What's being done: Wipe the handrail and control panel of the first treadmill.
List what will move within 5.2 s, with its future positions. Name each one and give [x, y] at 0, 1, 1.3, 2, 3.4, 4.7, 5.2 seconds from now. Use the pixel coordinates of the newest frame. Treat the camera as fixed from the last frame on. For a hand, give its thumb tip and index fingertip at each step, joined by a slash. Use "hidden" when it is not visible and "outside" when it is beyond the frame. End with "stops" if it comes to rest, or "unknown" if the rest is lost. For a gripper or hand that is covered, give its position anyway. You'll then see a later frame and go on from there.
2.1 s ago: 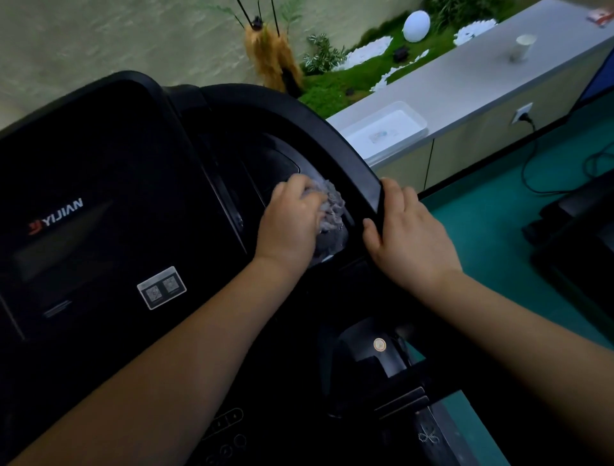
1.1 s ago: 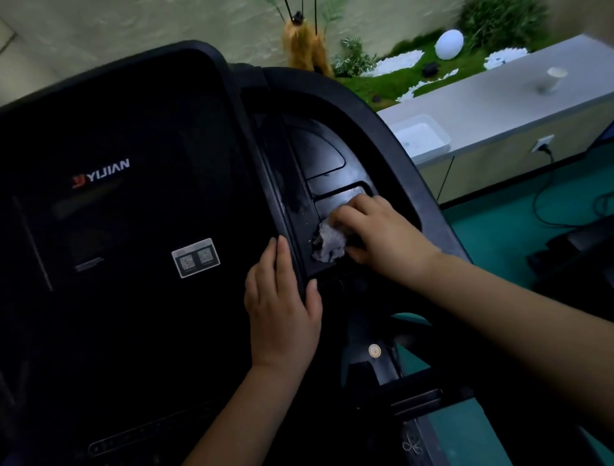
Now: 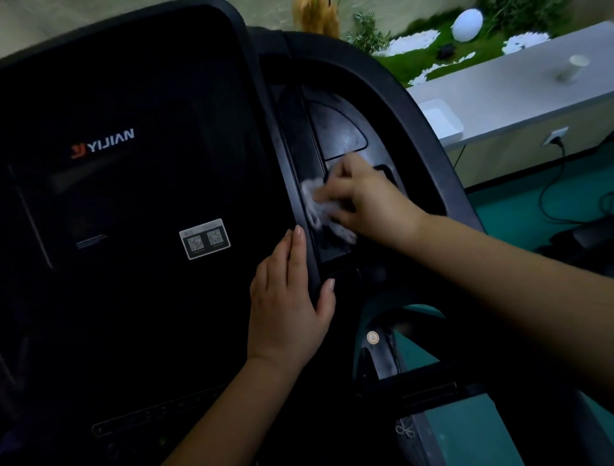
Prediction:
gray cleaning cloth: [324, 206] [345, 184] [352, 235] [388, 229] [446, 240] [211, 453] outside
left hand: [328, 279]/[293, 228] [328, 280]/[294, 231] [328, 280]/[294, 230] [327, 280]/[293, 231] [329, 282]/[293, 232] outside outside
right hand: [328, 202]/[316, 192] [367, 180]/[358, 159] [367, 236]/[350, 233] [392, 226]/[387, 214] [452, 269]/[443, 249] outside/[206, 462] outside/[163, 465]

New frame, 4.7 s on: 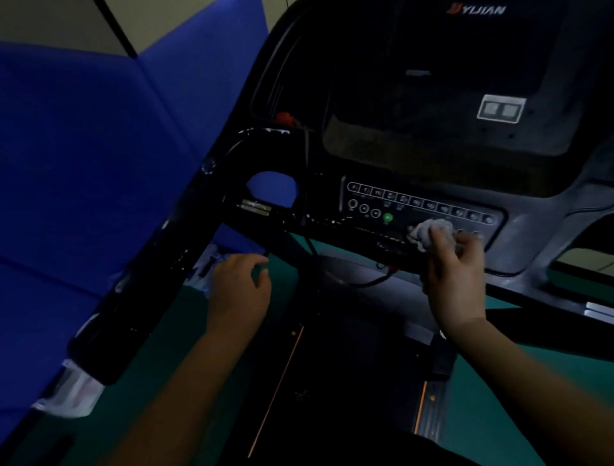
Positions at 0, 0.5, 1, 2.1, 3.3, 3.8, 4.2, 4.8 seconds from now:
gray cleaning cloth: [431, 235] [386, 232] [366, 230] [384, 248] [296, 172] [309, 168] [278, 201] [230, 221]
left hand: [262, 272]/[264, 263] [206, 219]/[180, 192] [196, 217]/[181, 192] [195, 220]/[180, 194] [196, 221]/[181, 196] [195, 222]/[182, 197] [211, 205]/[209, 192] [219, 197]/[213, 198]
right hand: [419, 256]/[420, 240] [385, 250]/[388, 226] [365, 244]/[368, 223] [389, 273]/[383, 244] [307, 183]/[306, 167] [323, 185]/[315, 164] [281, 207]/[284, 185] [300, 198]/[288, 183]

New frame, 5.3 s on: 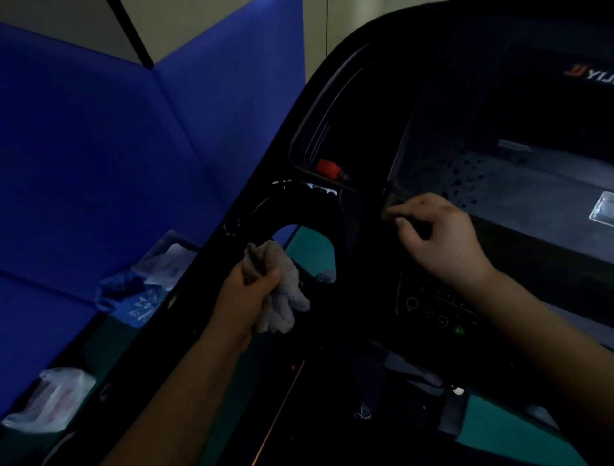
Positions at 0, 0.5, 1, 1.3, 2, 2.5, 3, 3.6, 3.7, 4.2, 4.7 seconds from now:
gray cleaning cloth: [276, 284] [302, 173] [290, 166] [302, 176] [241, 229] [233, 254] [239, 243] [219, 259] [233, 243] [303, 276] [289, 274]
left hand: [274, 271]/[268, 257] [311, 189]/[303, 159] [295, 176]/[293, 163] [309, 184]/[308, 176] [224, 235]/[222, 223] [224, 246]/[220, 226] [227, 233]/[223, 218] [207, 263]/[198, 239] [231, 245]/[216, 223] [303, 281]/[306, 261] [297, 275]/[298, 261]
right hand: [401, 221]/[390, 210] [386, 222]/[388, 194] [375, 227]/[386, 186] [377, 225]/[385, 185] [349, 245]/[384, 189] [354, 245]/[385, 191] [354, 270]/[390, 219] [356, 274]/[389, 228] stops

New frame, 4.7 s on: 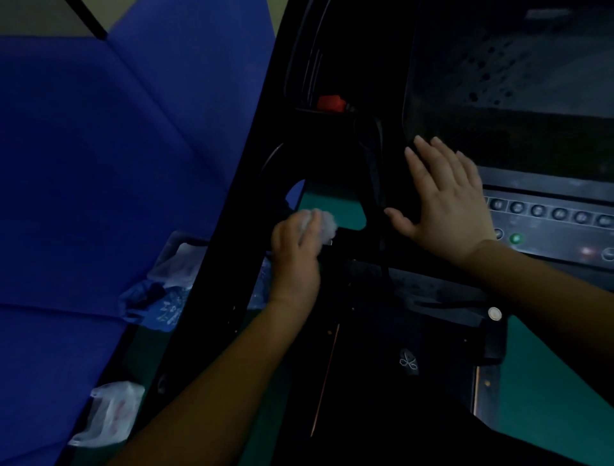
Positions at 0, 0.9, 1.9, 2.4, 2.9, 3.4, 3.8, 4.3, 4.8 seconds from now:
gray cleaning cloth: [319, 227] [351, 259] [154, 346] [190, 304] [190, 321] [148, 398] outside outside outside
left hand: [327, 226]/[324, 211] [349, 254]/[343, 253] [166, 354]/[142, 330] [197, 303]/[201, 289] [191, 323]/[193, 305] [151, 377]/[167, 393] [113, 461]/[135, 448] outside outside/[129, 428]
right hand: [392, 204]/[416, 147] [392, 204]/[415, 147] [368, 259]/[359, 220] [358, 275]/[351, 236] [361, 282]/[351, 234] [359, 285]/[351, 234] [328, 347]/[324, 304] outside [251, 456]/[270, 440]

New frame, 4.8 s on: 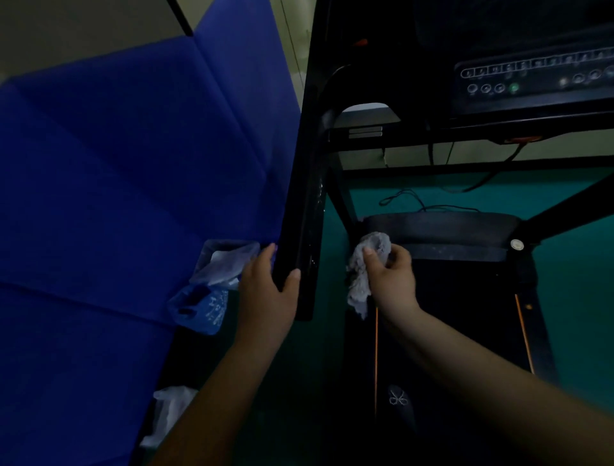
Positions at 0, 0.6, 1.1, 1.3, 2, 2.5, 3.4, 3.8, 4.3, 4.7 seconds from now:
gray cleaning cloth: [367, 267] [313, 262] [315, 219] [328, 194] [321, 182] [321, 167] [323, 209] [262, 191] [264, 267] [288, 231]
left hand: [293, 267]/[279, 243] [289, 271]/[276, 240] [302, 266]/[282, 237] [303, 267]/[284, 238] [304, 267]/[284, 241] [303, 270]/[284, 243] [293, 263]/[286, 241] [257, 183]/[267, 178] [257, 274]/[260, 261] [281, 233]/[285, 213]
right hand: [369, 247]/[377, 243] [311, 274]/[306, 276] [314, 227]/[313, 219] [324, 195]/[324, 197] [320, 192]/[317, 196] [326, 182]/[322, 182] [317, 202]/[316, 188] [276, 192]/[265, 175] [293, 253]/[296, 237] [299, 250]/[301, 236]

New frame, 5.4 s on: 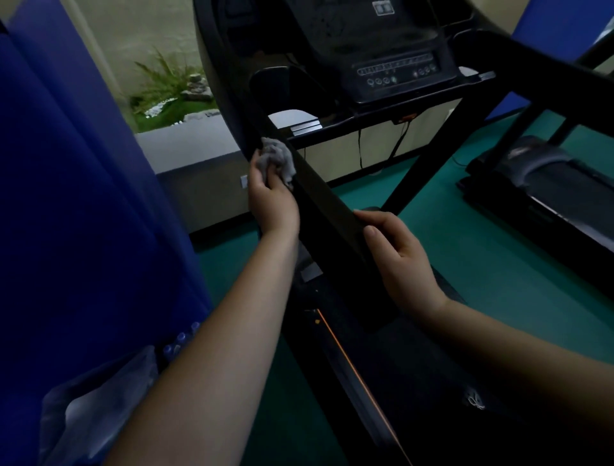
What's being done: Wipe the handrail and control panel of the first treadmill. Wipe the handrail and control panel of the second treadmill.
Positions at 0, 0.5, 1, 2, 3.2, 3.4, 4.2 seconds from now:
gray cleaning cloth: [276, 161] [288, 189] [344, 280] [365, 339] [460, 446] [513, 449] outside
left hand: [270, 167]/[263, 155] [282, 208]/[283, 203] [333, 267]/[326, 258] [355, 326]/[376, 323] [475, 443]/[464, 420] [526, 465]/[511, 426] outside
right hand: [366, 229]/[353, 216] [367, 230]/[352, 217] [367, 231]/[353, 216] [369, 232]/[356, 216] outside outside unknown

